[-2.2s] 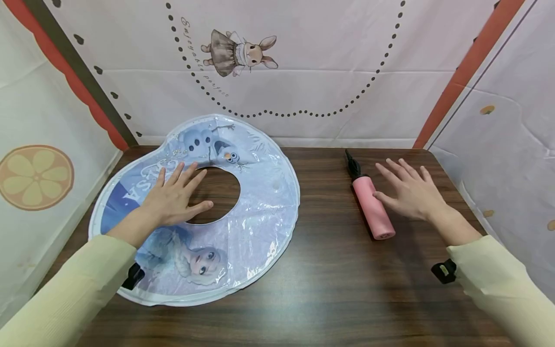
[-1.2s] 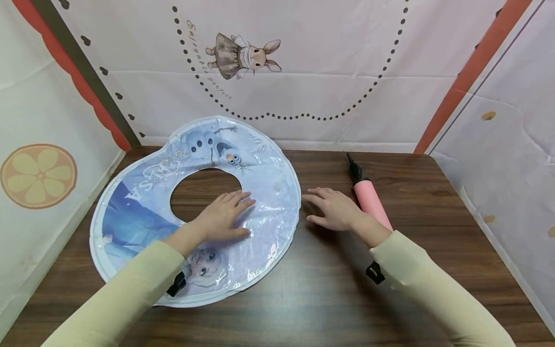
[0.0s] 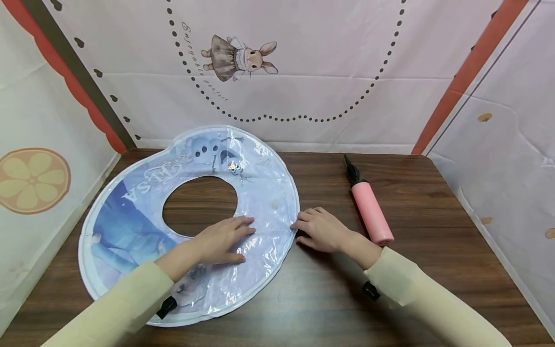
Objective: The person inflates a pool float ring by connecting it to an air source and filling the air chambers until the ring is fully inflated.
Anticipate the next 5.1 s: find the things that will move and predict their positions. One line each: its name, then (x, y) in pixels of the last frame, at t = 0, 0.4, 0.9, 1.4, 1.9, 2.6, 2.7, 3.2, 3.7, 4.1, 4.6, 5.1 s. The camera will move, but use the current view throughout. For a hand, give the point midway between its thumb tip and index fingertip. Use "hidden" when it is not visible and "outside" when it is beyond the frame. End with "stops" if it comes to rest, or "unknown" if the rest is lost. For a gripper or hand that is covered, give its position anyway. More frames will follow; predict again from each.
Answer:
left hand: (247, 246) (244, 249) (252, 230) (261, 210) (268, 208) stops
right hand: (291, 235) (290, 238) (280, 213) (272, 204) (274, 208) (275, 209) (275, 208) (275, 208) (278, 212) stops

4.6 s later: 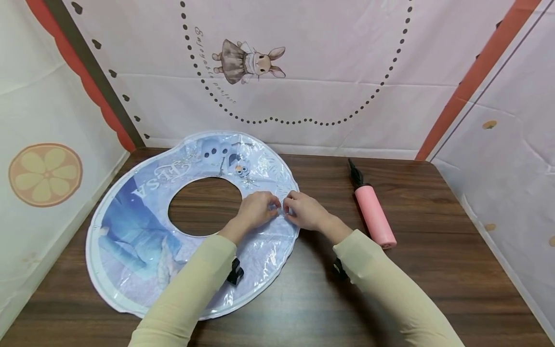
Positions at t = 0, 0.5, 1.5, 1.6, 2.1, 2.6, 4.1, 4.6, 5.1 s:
pink hand pump with black nozzle: (372, 209) (372, 209) (372, 209) (369, 209) (371, 208) (359, 202) (343, 205) (342, 212) (343, 213)
right hand: (283, 215) (283, 215) (344, 188) (356, 192) (368, 205) (358, 203) (338, 207) (337, 212) (336, 213)

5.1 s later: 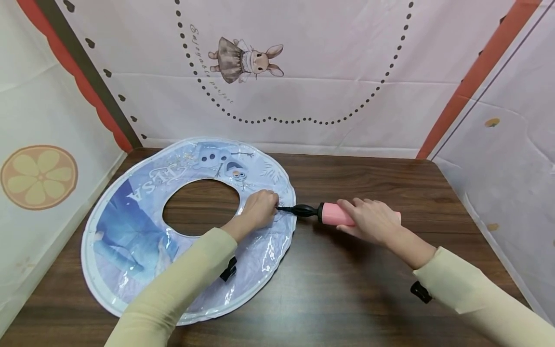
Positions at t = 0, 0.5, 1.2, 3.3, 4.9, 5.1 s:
pink hand pump with black nozzle: (343, 215) (345, 210) (341, 206) (354, 206) (391, 196) (372, 200)
left hand: (270, 209) (269, 209) (266, 208) (301, 210) stops
right hand: (337, 215) (338, 212) (333, 206) (362, 204) (401, 193) (388, 193)

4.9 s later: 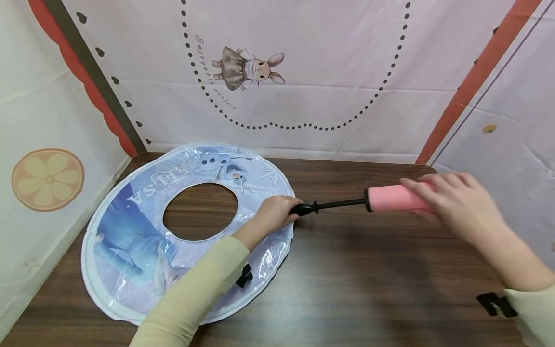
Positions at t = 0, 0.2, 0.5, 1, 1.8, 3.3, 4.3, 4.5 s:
pink hand pump with black nozzle: (388, 199) (370, 203) (339, 208) (391, 197) (341, 213) (347, 207) (338, 208) (344, 208)
right hand: (397, 196) (385, 196) (349, 205) unknown

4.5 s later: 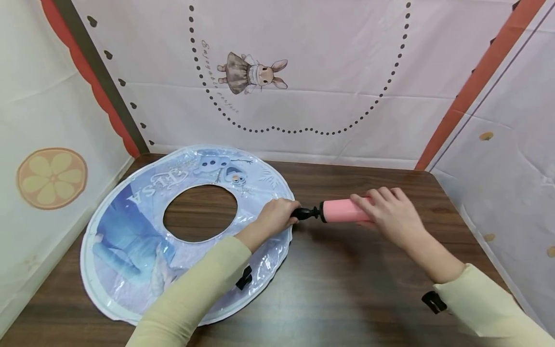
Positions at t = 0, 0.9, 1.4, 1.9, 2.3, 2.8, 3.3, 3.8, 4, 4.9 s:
pink hand pump with black nozzle: (344, 210) (343, 206) (350, 209) (373, 207) (335, 210) (371, 206) (351, 208) (339, 208) (364, 206) (335, 205)
right hand: (354, 209) (352, 203) (361, 207) (386, 202) (343, 209) (385, 204) (364, 203) (348, 206) (380, 202) (345, 200)

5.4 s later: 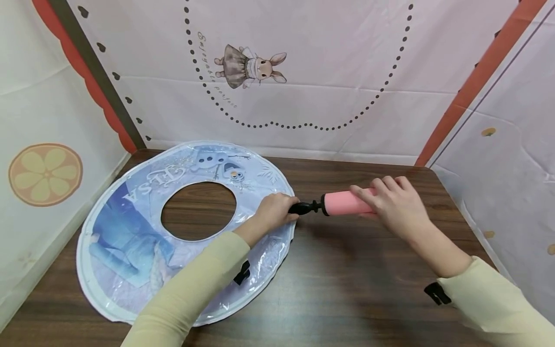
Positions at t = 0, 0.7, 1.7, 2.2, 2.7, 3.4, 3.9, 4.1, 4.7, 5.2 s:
pink hand pump with black nozzle: (345, 202) (342, 199) (376, 198) (339, 204) (402, 192) (336, 205) (396, 195) (355, 203) (349, 204) (374, 202)
right hand: (357, 198) (354, 191) (394, 189) (349, 199) (413, 185) (348, 202) (413, 193) (374, 197) (363, 200) (388, 197)

